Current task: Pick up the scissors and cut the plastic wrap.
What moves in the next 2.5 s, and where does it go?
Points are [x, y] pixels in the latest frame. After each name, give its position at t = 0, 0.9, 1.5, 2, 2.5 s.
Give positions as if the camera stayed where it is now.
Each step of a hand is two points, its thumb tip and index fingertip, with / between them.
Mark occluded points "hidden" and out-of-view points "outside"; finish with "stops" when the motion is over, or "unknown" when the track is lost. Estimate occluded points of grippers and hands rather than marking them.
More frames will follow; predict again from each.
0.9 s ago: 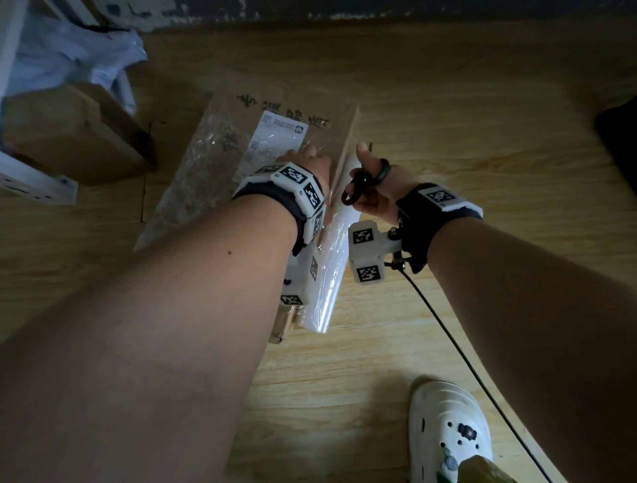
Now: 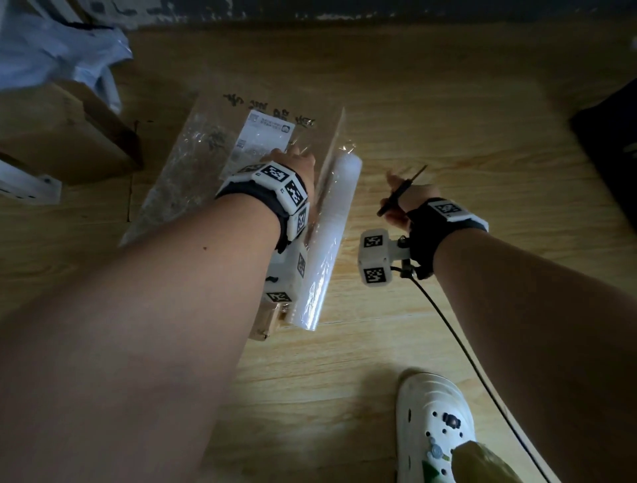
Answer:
black-handled scissors: [400, 192] [425, 226] [424, 223] [406, 203] [406, 203]
roll of plastic wrap: [327, 241] [370, 242] [387, 262] stops
plastic-wrapped cardboard box with white label: [237, 199] [237, 199] [237, 199] [254, 214] [272, 211]
left hand: [306, 209]/[301, 174] [363, 235]/[351, 227] [316, 169]/[329, 150] [230, 182]/[184, 148] [211, 201]/[210, 206]
right hand: [382, 174]/[386, 197] [390, 222]/[398, 238] [417, 226]/[416, 228] [291, 212]/[322, 173] [310, 210]/[342, 160]

